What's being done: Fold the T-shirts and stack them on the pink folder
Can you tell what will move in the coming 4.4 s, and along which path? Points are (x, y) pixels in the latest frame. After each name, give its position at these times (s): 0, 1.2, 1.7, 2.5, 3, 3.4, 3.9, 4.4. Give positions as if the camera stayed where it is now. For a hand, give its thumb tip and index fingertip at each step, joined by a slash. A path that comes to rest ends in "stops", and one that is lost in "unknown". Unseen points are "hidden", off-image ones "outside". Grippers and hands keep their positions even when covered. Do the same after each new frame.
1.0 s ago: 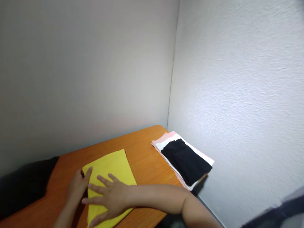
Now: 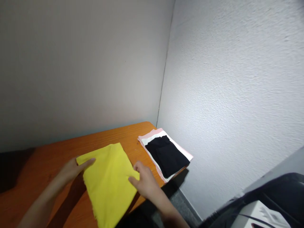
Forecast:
yellow T-shirt: (109, 181) hidden (166, 153) stops
black T-shirt with white logo: (12, 168) (12, 168) outside (58, 210) (58, 214) (66, 221) outside outside
left hand: (96, 159)/(94, 161) (123, 141)/(121, 141) (20, 177)/(8, 177) (75, 218)/(78, 208) (67, 212)/(73, 220) (59, 226)/(65, 222) outside outside

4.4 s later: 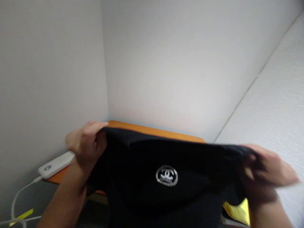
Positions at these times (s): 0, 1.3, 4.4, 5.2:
black T-shirt with white logo: (166, 184) (151, 159) (148, 166) (131, 167)
left hand: (111, 120)/(112, 117) (140, 135)/(138, 131) (174, 195)/(172, 185) (108, 191)/(110, 191)

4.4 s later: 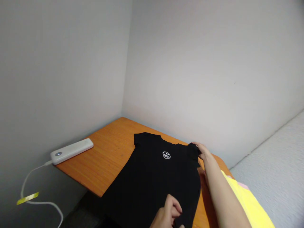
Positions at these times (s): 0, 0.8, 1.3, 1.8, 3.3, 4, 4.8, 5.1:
black T-shirt with white logo: (154, 181) (138, 178) (141, 178) (141, 181) (144, 179) (145, 169) (146, 175) (146, 174)
left hand: outside/(180, 214) (107, 197)/(109, 196) unknown
right hand: (191, 144)/(192, 145) (142, 129)/(142, 130) (143, 140)/(145, 137) (139, 141)/(142, 140) (141, 148)/(149, 140) (141, 148)/(149, 140) (148, 158)/(148, 154) (154, 142)/(155, 137)

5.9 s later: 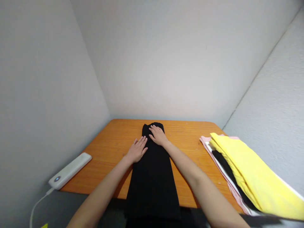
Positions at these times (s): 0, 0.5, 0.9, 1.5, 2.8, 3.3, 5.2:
black T-shirt with white logo: (153, 170) (152, 170) (155, 173) (162, 192) (159, 160) (159, 155) (177, 177)
left hand: (147, 148)/(148, 140) (137, 180)/(145, 169) (124, 202)/(145, 188) outside/(138, 224) (149, 151)/(146, 141) (157, 165)/(159, 153) (164, 171)/(157, 156)
right hand: (150, 136)/(149, 129) (171, 192)/(164, 176) (187, 208)/(168, 184) (192, 225)/outside (171, 150)/(170, 143) (159, 167)/(162, 154) (192, 205)/(194, 200)

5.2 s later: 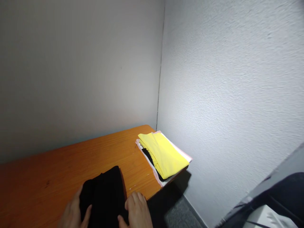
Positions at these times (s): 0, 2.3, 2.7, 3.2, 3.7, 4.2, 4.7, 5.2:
yellow T-shirt: (163, 154) (163, 154) (127, 138) (79, 118) (28, 96) outside stops
black T-shirt with white logo: (105, 199) (148, 134) (120, 135) (75, 136) (12, 138) outside outside outside
stack of folded T-shirts: (159, 160) (159, 160) (131, 150) (88, 136) (33, 117) outside outside outside
pink T-shirt: (150, 165) (150, 165) (131, 145) (109, 122) (88, 100) (4, 166) outside (99, 154)

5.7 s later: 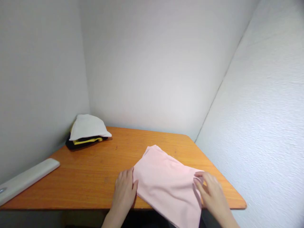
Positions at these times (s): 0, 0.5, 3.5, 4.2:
pink T-shirt: (167, 184) (171, 186) (170, 160) (150, 173)
left hand: (134, 179)/(134, 169) (146, 177)/(146, 175) (118, 85)/(110, 83) (139, 145)/(135, 140)
right hand: (196, 181)/(196, 178) (165, 200)/(165, 180) (231, 97)/(230, 102) (175, 149)/(178, 145)

